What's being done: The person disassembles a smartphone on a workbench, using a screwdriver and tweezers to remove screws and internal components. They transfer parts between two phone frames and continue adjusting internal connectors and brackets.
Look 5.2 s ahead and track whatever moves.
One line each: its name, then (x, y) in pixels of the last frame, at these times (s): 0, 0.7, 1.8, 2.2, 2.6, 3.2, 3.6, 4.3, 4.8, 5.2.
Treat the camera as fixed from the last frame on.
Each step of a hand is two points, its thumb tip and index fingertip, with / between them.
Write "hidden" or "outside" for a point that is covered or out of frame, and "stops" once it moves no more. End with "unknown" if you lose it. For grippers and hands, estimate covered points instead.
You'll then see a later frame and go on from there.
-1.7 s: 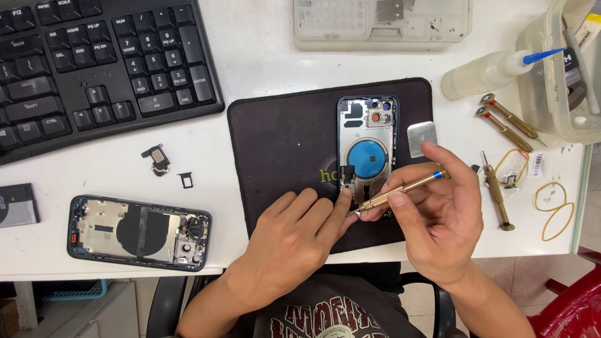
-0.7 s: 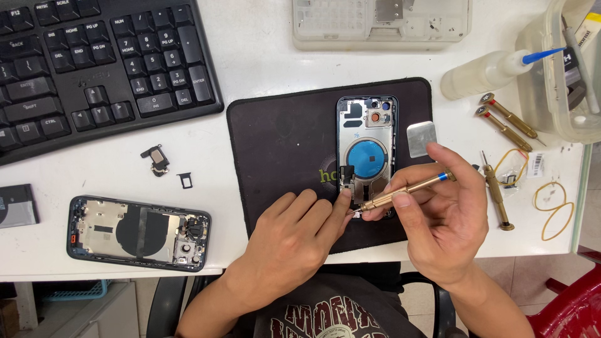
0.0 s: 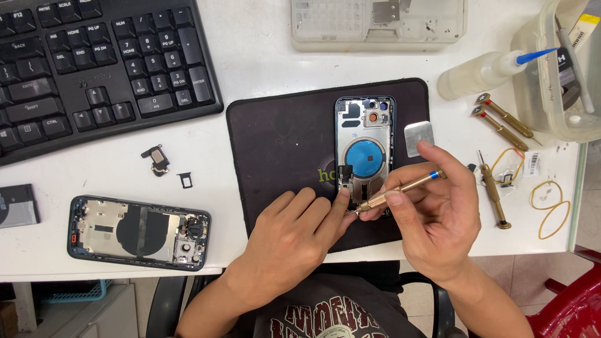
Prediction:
gold screwdriver with blue band: (398, 191) (397, 212) (393, 208) (385, 210) (367, 210) hidden hidden hidden hidden hidden
left hand: (347, 222)/(344, 190) (352, 227)/(345, 189) (349, 228)/(346, 194) (346, 227)/(345, 201) (346, 226)/(343, 201) (346, 227)/(340, 195) (346, 225)/(338, 193) (347, 226)/(338, 192) (346, 224)/(333, 205) (347, 223)/(331, 212)
right hand: (393, 194)/(422, 147) (392, 214)/(429, 195) (389, 208)/(418, 189) (383, 212)/(404, 195) (370, 214)/(374, 203) (382, 213)/(362, 202) (365, 229)/(352, 212) (364, 222)/(362, 207) (394, 228)/(364, 197) (393, 225)/(353, 195)

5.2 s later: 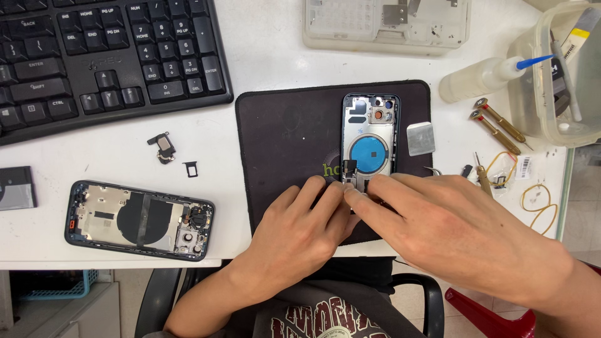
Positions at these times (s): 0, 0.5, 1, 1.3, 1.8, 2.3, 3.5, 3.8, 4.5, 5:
gold screwdriver with blue band: hidden hidden (512, 220) (478, 225) (465, 221) (413, 194) (413, 190) (413, 190) (406, 209) (388, 199)
left hand: (353, 216)/(337, 205) (353, 216)/(335, 205) (351, 219)/(344, 186) (356, 221)/(351, 190) (357, 218)/(354, 190) (352, 216)/(351, 186) (340, 216)/(350, 186) (345, 217)/(350, 187) (353, 222)/(352, 184) (351, 220)/(350, 184)
right hand: (399, 218)/(361, 187) (393, 210)/(356, 181) (491, 196)/(595, 171) (471, 220)/(522, 202) (463, 214)/(507, 187) (404, 189)/(443, 150) (402, 186)/(440, 147) (401, 185)/(438, 147) (382, 208)/(434, 188) (367, 198)/(408, 177)

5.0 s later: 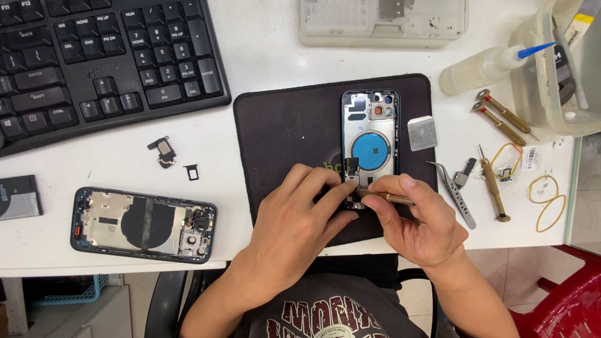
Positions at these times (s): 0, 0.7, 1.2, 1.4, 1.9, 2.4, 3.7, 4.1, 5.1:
gold screwdriver with blue band: (391, 197) (364, 192) hidden hidden hidden hidden (490, 144) stops
small black phone module: (418, 196) (418, 196) (418, 196) (418, 196) (418, 196) (418, 196) (418, 196) (410, 204) (353, 201)
left hand: (355, 219)/(352, 183) (355, 220)/(351, 188) (353, 220)/(351, 186) (353, 220)/(351, 187) (352, 219)/(352, 188) (352, 220)/(352, 188) (348, 221)/(348, 199) (346, 224)/(344, 199) (348, 230)/(341, 202)
right hand: (371, 197)/(411, 175) (363, 198)/(372, 182) (359, 207)/(367, 189) (355, 210)/(362, 192) (361, 210)/(361, 197) (368, 205)/(362, 196) (426, 220)/(441, 192) (412, 210)/(428, 197) (350, 208)/(370, 199)

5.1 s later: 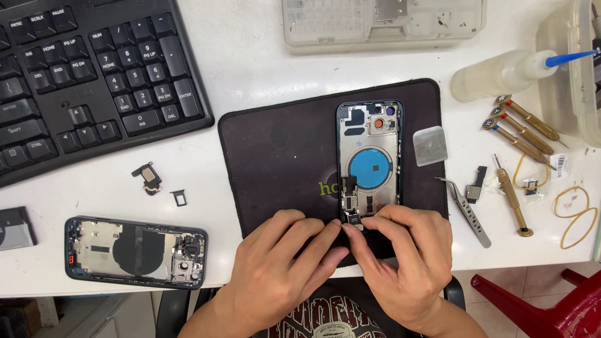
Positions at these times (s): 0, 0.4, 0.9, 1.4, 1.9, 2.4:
left hand: (343, 254)/(335, 224) (343, 253)/(339, 225) (331, 252)/(347, 225) (335, 253)/(347, 224) (335, 253)/(350, 223) (343, 253)/(349, 226)
right hand: (348, 225)/(369, 218) (368, 225)/(370, 210) (368, 228)/(370, 213) (365, 230)/(366, 214) (365, 232)/(364, 217) (367, 235)/(363, 216)

